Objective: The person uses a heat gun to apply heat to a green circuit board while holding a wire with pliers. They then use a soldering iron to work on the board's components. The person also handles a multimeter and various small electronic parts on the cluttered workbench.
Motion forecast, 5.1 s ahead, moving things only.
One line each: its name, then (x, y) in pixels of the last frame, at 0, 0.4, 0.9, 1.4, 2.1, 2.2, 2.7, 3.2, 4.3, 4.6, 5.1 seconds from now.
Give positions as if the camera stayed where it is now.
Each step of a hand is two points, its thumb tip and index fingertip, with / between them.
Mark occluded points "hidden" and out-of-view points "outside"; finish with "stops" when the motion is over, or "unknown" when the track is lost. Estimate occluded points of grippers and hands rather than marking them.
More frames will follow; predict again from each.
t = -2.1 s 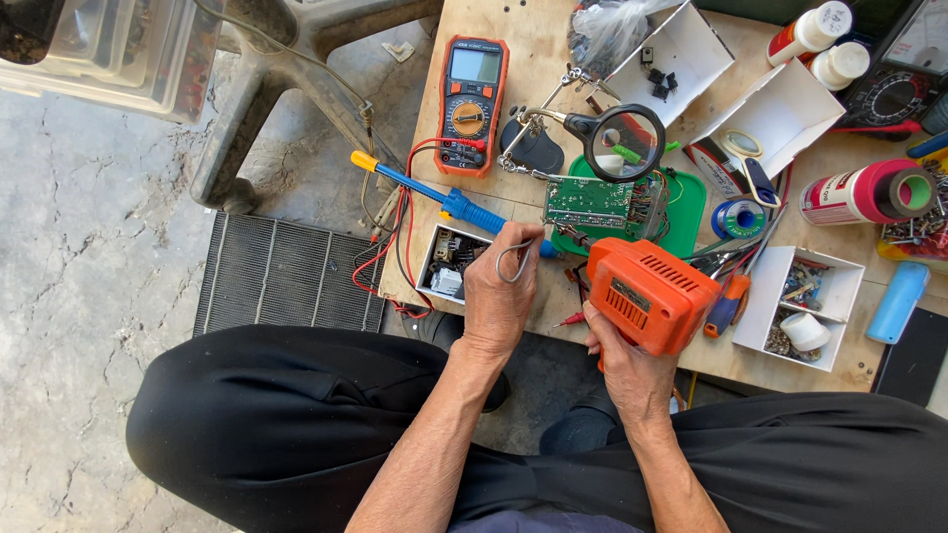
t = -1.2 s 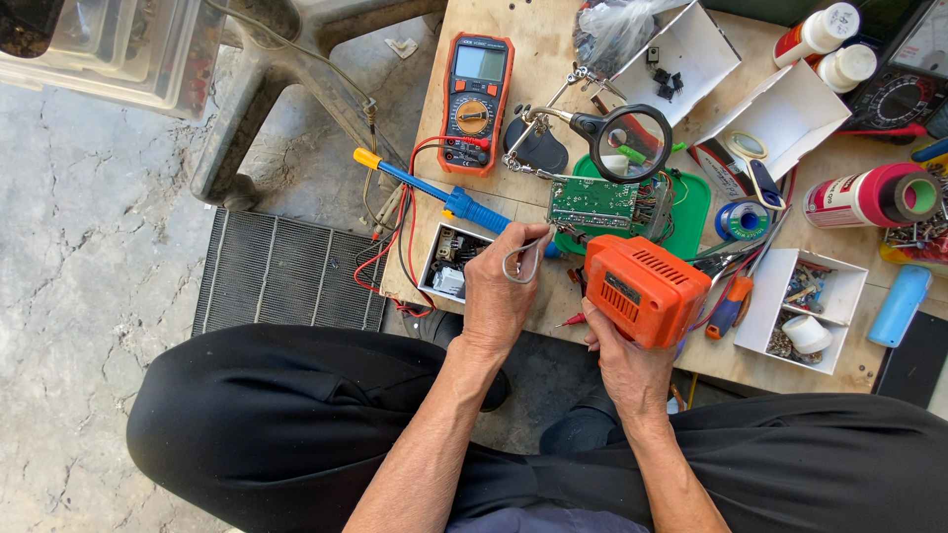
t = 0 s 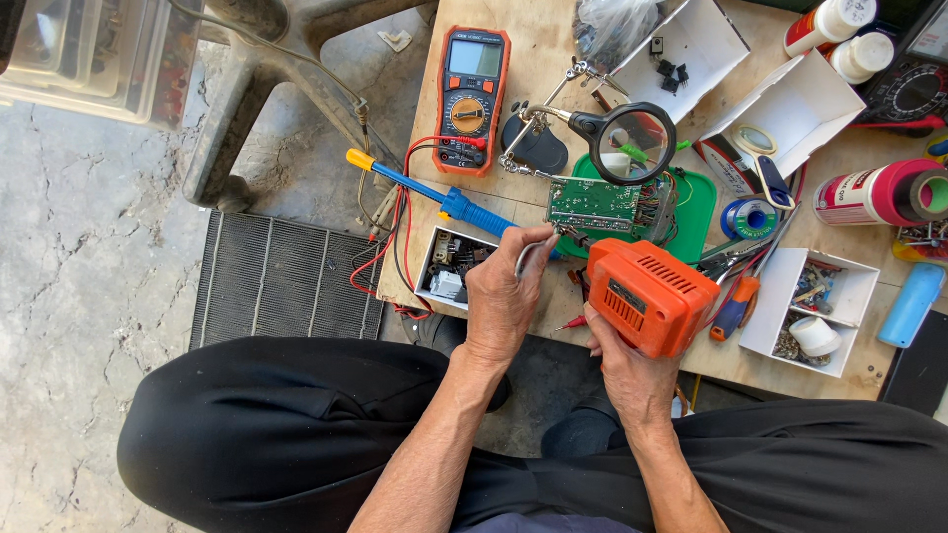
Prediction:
coil of solder wire: (527, 256) (517, 263) (514, 260) (514, 260) (522, 265) (523, 266) (535, 270) (551, 270) (534, 273) (524, 267) (524, 264)

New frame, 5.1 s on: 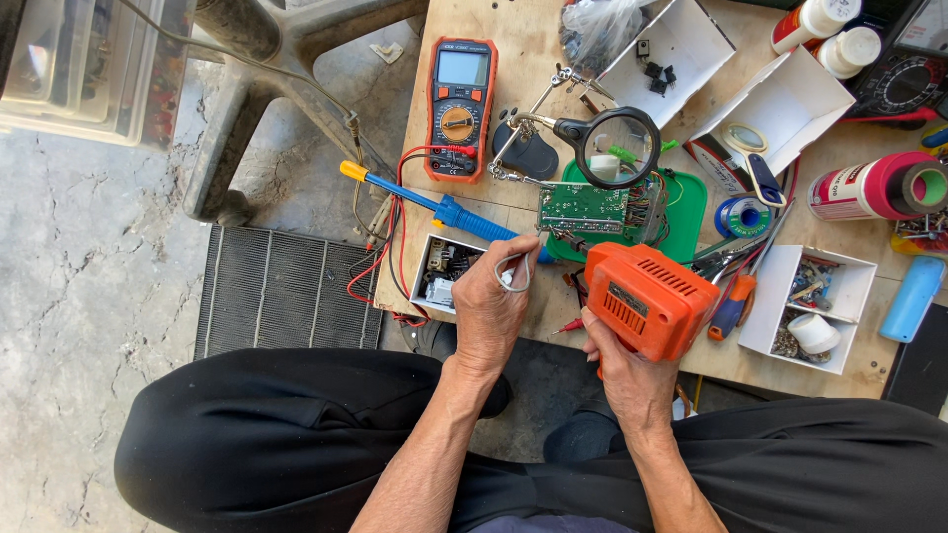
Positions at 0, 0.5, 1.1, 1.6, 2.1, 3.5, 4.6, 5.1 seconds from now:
orange soldering gun: (649, 299) (646, 297) (642, 295) (641, 296) (636, 299) (585, 318) (611, 313) (649, 314)
left hand: (536, 247)/(538, 241) (537, 247)/(539, 239) (538, 245)/(538, 240) (538, 243)/(538, 239) (536, 241)/(534, 234) (537, 246)/(542, 235) (544, 246)/(548, 236) (555, 234)/(541, 243)
right hand: (589, 317)/(595, 318) (588, 317)/(594, 315) (585, 316)/(592, 315) (585, 317)/(593, 314) (582, 315)/(609, 285) (583, 327)/(592, 316) (586, 326)/(613, 305) (599, 324)/(613, 290)

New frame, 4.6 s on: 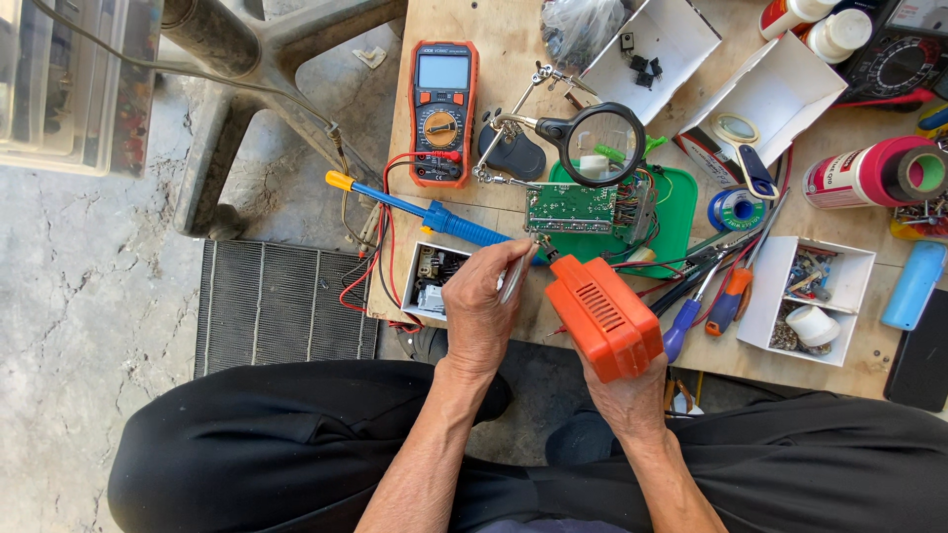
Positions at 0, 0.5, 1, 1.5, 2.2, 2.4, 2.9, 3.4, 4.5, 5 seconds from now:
orange soldering gun: (603, 315) (641, 316) (654, 317) (659, 317) (653, 315) (651, 314) (649, 310) (641, 308) stops
coil of solder wire: (512, 275) (513, 266) (517, 281) (519, 281) (516, 274) (514, 279) (498, 277) (447, 241) (463, 243) (469, 245)
left hand: (530, 251)/(533, 242) (540, 240)/(526, 249) (538, 248)/(533, 240) (539, 249)/(533, 238) (542, 249)/(528, 243) (539, 252)/(531, 239) (519, 253)/(524, 241) (495, 245)/(493, 226) stops
right hand: (579, 329)/(604, 307) (591, 326)/(603, 293) (632, 325)/(600, 296) (596, 328)/(635, 283) (594, 335)/(618, 299) (589, 335)/(618, 295) (581, 330)/(612, 303) (582, 326)/(598, 313) (573, 322)/(583, 321) (572, 326)/(587, 310)

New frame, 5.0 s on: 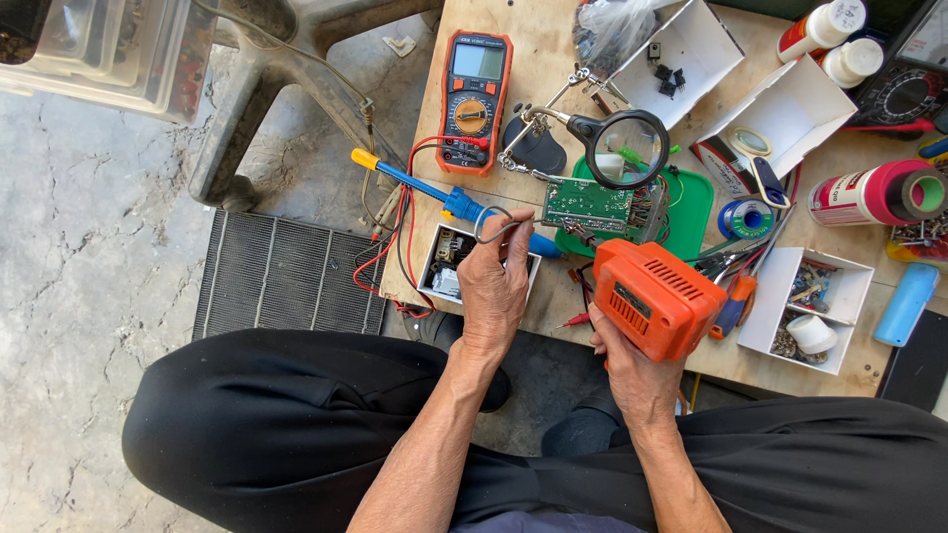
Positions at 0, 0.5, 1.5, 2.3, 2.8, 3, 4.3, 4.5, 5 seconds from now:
orange soldering gun: (656, 298) (657, 299) (660, 300) (659, 300) (654, 297) (649, 297) (642, 294) (641, 294) (634, 298)
coil of solder wire: (498, 225) (527, 252) (531, 251) (482, 235) (493, 230) (496, 234) (507, 232) (512, 232) (519, 233)
left hand: (524, 226)/(528, 211) (541, 238)/(547, 227) (551, 228)/(548, 229) (519, 231)/(523, 211) (519, 230)/(523, 216) (525, 230)/(526, 214) (530, 230)/(534, 213) (534, 230)/(537, 214) (539, 231)/(545, 217)
right hand: (590, 313)/(605, 299) (592, 313)/(608, 301) (596, 315)/(611, 304) (599, 314)/(606, 310) (594, 312)/(602, 306) (584, 314)/(596, 301) (583, 310)/(602, 291) (581, 309)/(605, 286) (583, 307)/(619, 272)

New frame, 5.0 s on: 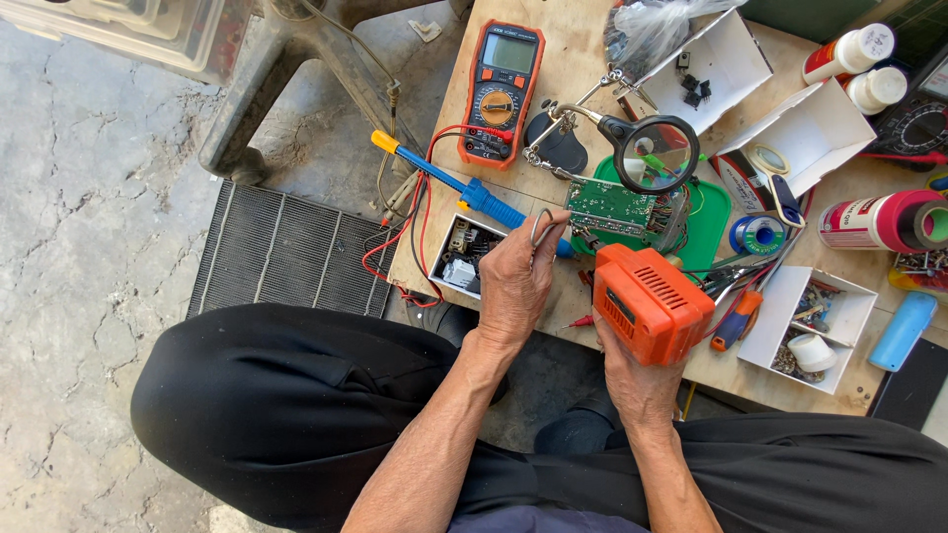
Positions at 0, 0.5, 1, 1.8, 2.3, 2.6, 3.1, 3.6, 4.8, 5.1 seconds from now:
orange soldering gun: (650, 302) (613, 312) (612, 313) (639, 304) (664, 294) (665, 294) (664, 295) (664, 294) (710, 324) (713, 327)
coil of solder wire: (542, 228) (536, 258) (544, 274) (544, 255) (539, 257) (540, 260) (542, 256) (547, 261) (557, 252) (572, 269)
left hand: (561, 228)/(570, 215) (561, 240)/(568, 228) (567, 247)/(569, 236) (568, 232)/(574, 224) (565, 232)/(575, 220) (570, 234)/(571, 230) (575, 231)/(575, 228) (573, 231)/(576, 222) (587, 232)/(580, 226) (577, 242)/(596, 223)
right hand: (597, 308)/(637, 276) (600, 324)/(622, 302) (605, 319)/(617, 306) (603, 320)/(641, 278) (604, 305)/(638, 273) (603, 308)/(614, 307) (606, 310)/(616, 307) (606, 308)/(614, 310) (648, 329)/(646, 335) (644, 331)/(648, 336)

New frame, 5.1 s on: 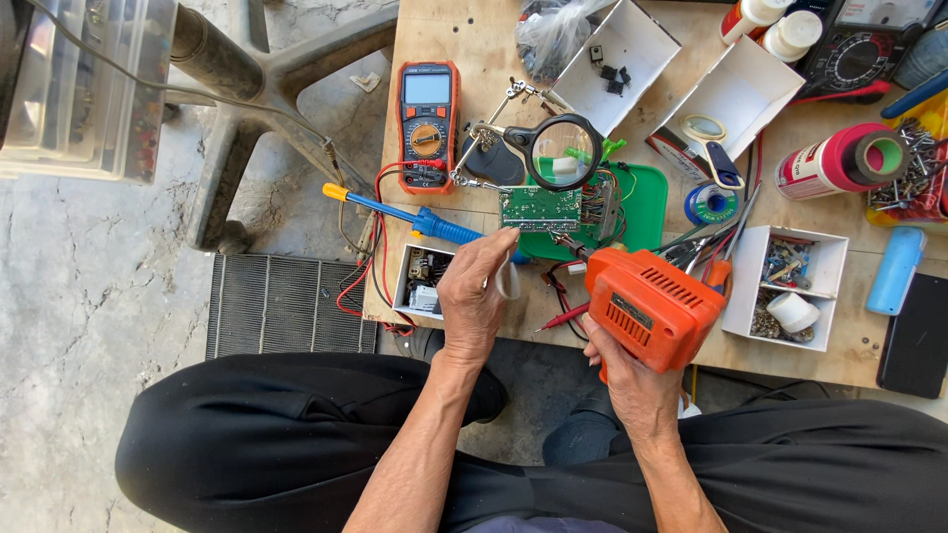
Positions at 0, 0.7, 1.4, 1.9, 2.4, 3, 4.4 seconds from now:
orange soldering gun: (652, 306) (637, 307) (610, 297) (608, 297) (610, 297) (600, 289) (589, 288)
coil of solder wire: (507, 277) (489, 260) (437, 255) (443, 259) (446, 257) (448, 257) (460, 253)
left hand: (508, 250)/(516, 229) (498, 245)/(507, 222) (471, 239)/(471, 226) (476, 238)/(478, 225) (479, 238)/(481, 228) stops
right hand: (588, 323)/(594, 327) (575, 324)/(582, 325) (554, 316)/(562, 311) (552, 314)/(560, 310) (556, 317)/(563, 315) (548, 312)/(557, 308) (544, 310)/(562, 286)

